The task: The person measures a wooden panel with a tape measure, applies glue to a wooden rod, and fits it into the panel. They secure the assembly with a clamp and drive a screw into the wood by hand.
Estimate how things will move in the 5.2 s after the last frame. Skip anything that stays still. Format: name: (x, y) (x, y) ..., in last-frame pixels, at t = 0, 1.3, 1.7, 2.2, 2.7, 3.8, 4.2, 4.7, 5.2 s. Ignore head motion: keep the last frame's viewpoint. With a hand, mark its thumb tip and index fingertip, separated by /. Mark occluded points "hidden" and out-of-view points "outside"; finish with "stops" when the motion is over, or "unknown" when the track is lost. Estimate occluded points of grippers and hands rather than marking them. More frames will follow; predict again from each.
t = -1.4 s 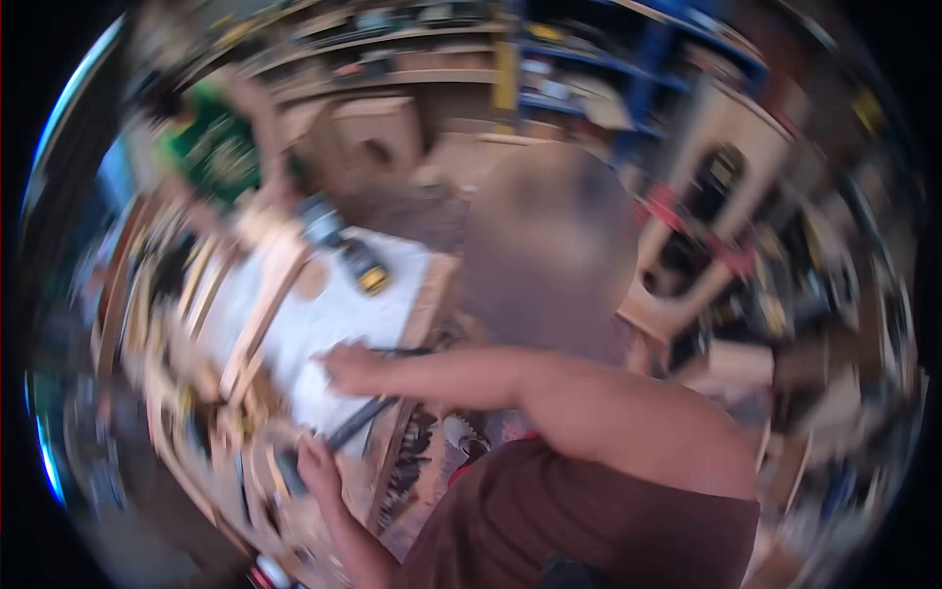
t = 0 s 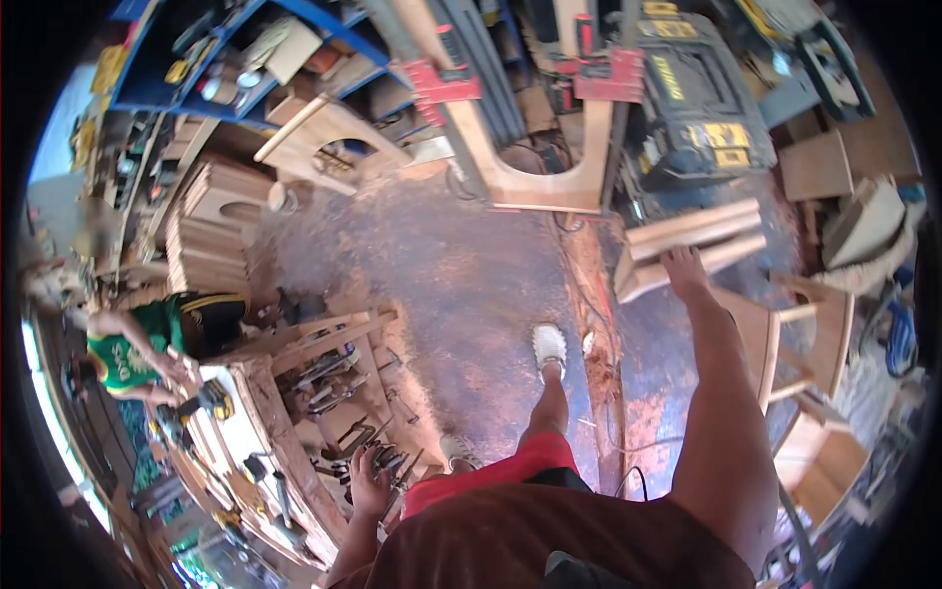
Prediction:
arched wooden panel with round rod: (689, 268) (294, 458) (219, 572) (131, 540) outside outside outside outside outside
yellow and black tape measure: hidden (255, 473) (255, 473) (255, 473) (255, 473) (255, 473) (255, 473) (223, 533) outside
left hand: (387, 468)/(371, 445) (352, 450)/(348, 397) outside outside outside outside outside outside outside
right hand: (669, 274)/(665, 251) (236, 558)/(234, 531) unknown

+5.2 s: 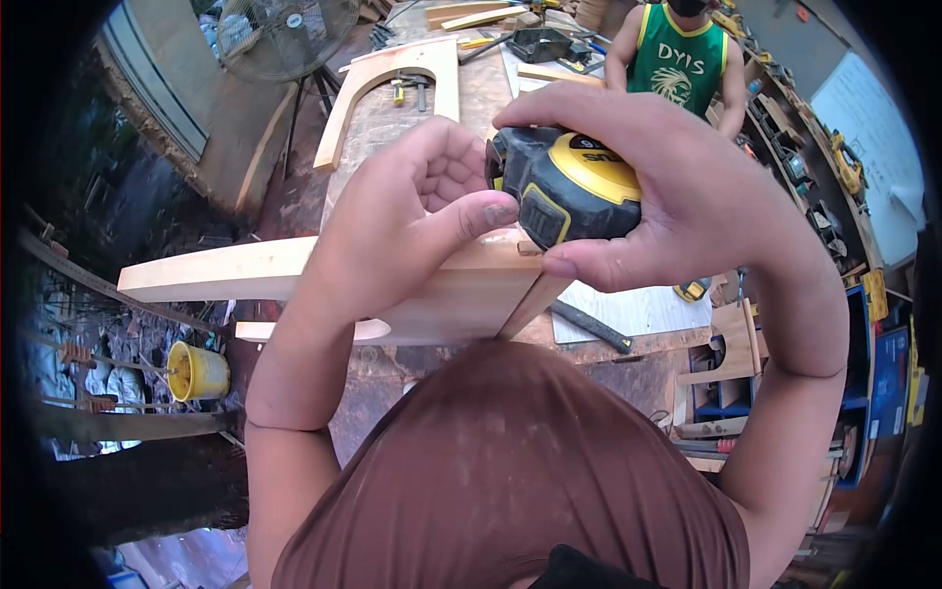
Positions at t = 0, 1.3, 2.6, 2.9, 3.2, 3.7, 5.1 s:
arched wooden panel with round rod: (449, 294) (492, 261) (514, 246) (515, 248) (516, 248) (518, 252) (519, 256)
yellow and black tape measure: (567, 184) (711, 230) (701, 247) (700, 250) (700, 249) (700, 250) (708, 270)
left hand: (510, 187)/(491, 159) (505, 204)/(528, 186) (500, 225)/(528, 202) (501, 226)/(529, 203) (500, 223)/(528, 202) (494, 225)/(527, 206) (496, 237)/(536, 212)
right hand: (574, 241)/(518, 110) (716, 270)/(667, 193) (702, 296)/(672, 214) (699, 300)/(671, 215) (697, 299)/(671, 215) (696, 300)/(670, 219) (699, 319)/(671, 229)

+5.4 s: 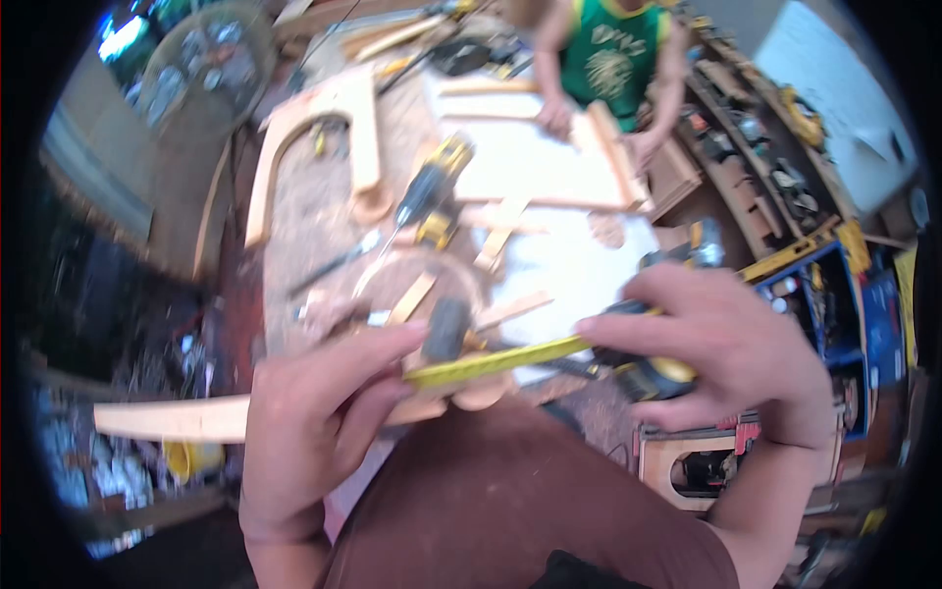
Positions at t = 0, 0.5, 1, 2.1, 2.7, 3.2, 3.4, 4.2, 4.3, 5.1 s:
arched wooden panel with round rod: (419, 408) (434, 404) (464, 399) (402, 417) (375, 466) (391, 543) outside outside outside (648, 575)
yellow and black tape measure: (645, 356) (603, 314) (550, 315) (598, 302) stops
left hand: (398, 383)/(411, 329) (457, 437)/(464, 342) (467, 453)/(488, 361) (423, 424)/(402, 359) (395, 475)/(340, 429) (334, 572)/(274, 559) outside (613, 581)/(623, 565) (616, 566)/(631, 552) outside/(516, 580)
right hand: (643, 407)/(598, 324) (609, 307)/(590, 267) (538, 314)/(531, 268) (548, 405)/(489, 289) (590, 405)/(429, 354) (464, 515)/(487, 466) outside/(523, 568) outside outside (648, 578)/(653, 572)

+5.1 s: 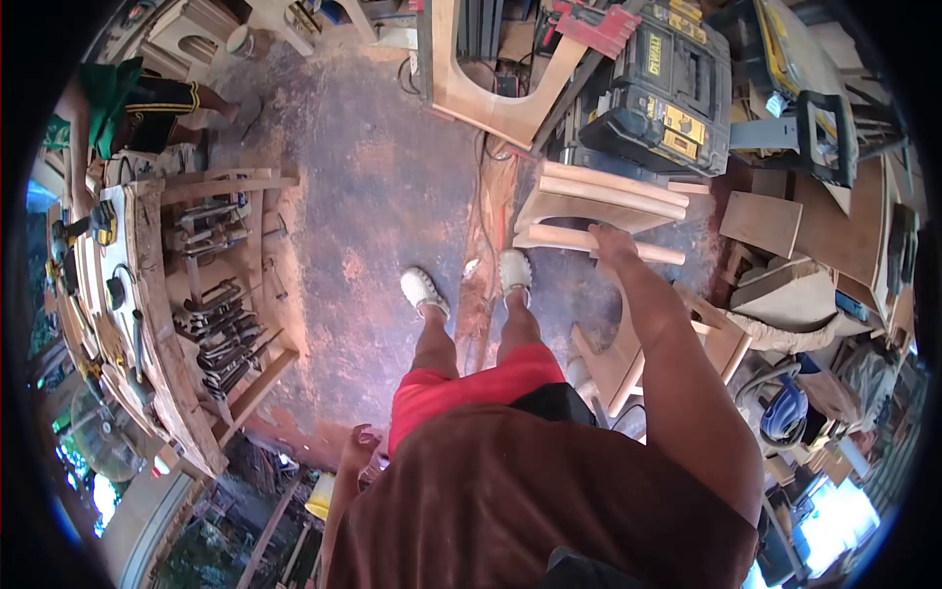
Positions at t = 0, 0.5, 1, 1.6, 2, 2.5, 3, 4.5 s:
arched wooden panel with round rod: (589, 243) (594, 224) (576, 223) (576, 221) (576, 223) (588, 229) (589, 235) (222, 529)
left hand: (378, 433)/(365, 422) (394, 440)/(384, 430) (406, 461)/(399, 454) (410, 455)/(406, 448) (415, 452)/(410, 445) (414, 448)/(410, 442) (409, 433)/(402, 425) (227, 546)/(215, 542)
right hand: (594, 248)/(594, 231) (599, 224)/(602, 207) (599, 229)/(602, 209) (599, 227)/(600, 206) (598, 232)/(604, 213) (597, 235)/(603, 219) (596, 242)/(598, 225) (232, 521)/(210, 506)

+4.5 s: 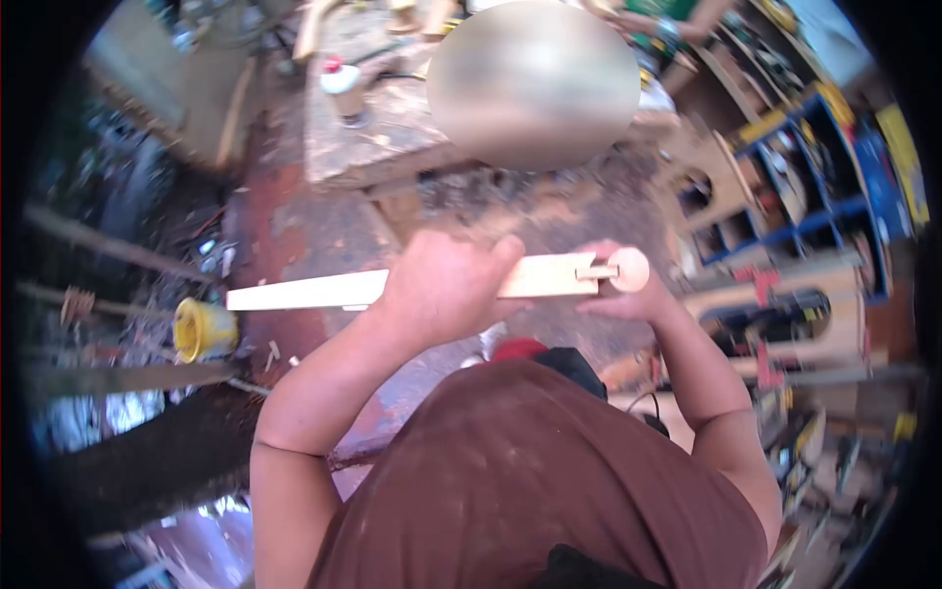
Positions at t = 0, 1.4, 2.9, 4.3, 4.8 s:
arched wooden panel with round rod: (523, 277) (117, 116) (162, 18) outside outside
left hand: (523, 300)/(497, 259) (92, 134)/(89, 133) outside unknown
right hand: (577, 310)/(576, 260) (158, 89)/(158, 71) (110, 63)/(141, 28) (443, 10)/(467, 6) (447, 228)/(456, 234)

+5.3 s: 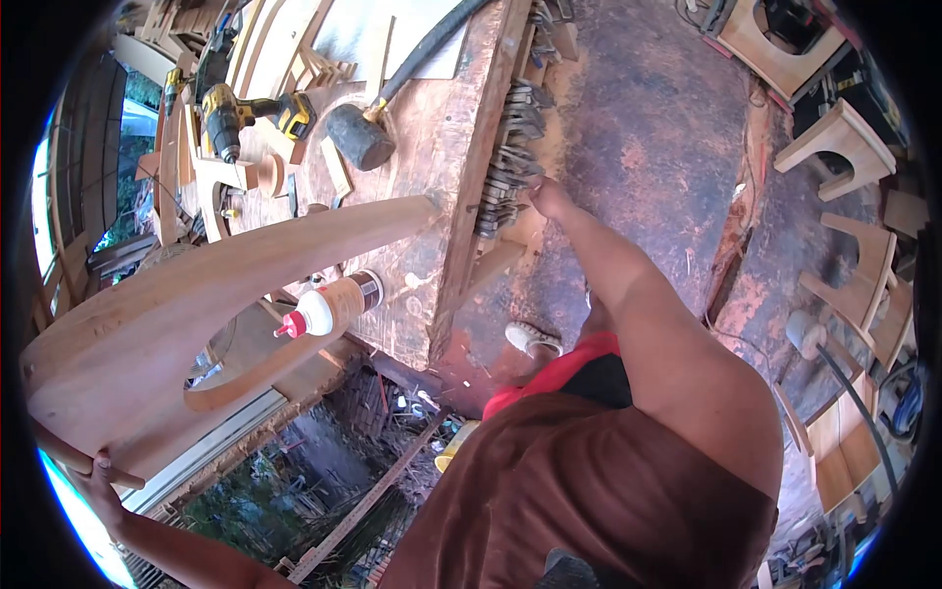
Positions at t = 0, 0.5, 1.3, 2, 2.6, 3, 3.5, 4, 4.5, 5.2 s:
arched wooden panel with round rod: (140, 339) (137, 333) (128, 339) (115, 389) (116, 405) (126, 435) (136, 469) (133, 458) stops
metal F-clamp with yellow handle: hidden hidden hidden (505, 207) (533, 239) (349, 485) (178, 527) (167, 487) (163, 472) (160, 416)
left hand: (96, 449)/(76, 428) (98, 443)/(75, 419) (97, 447)/(69, 421) (114, 481)/(76, 422) (114, 483)/(74, 425) (108, 463)/(66, 423) unknown
right hand: (525, 188)/(530, 185) (530, 207)/(535, 202) (511, 214)/(506, 208) (502, 218)/(502, 209) (549, 248)/(554, 242) (317, 473)/(381, 490) unknown

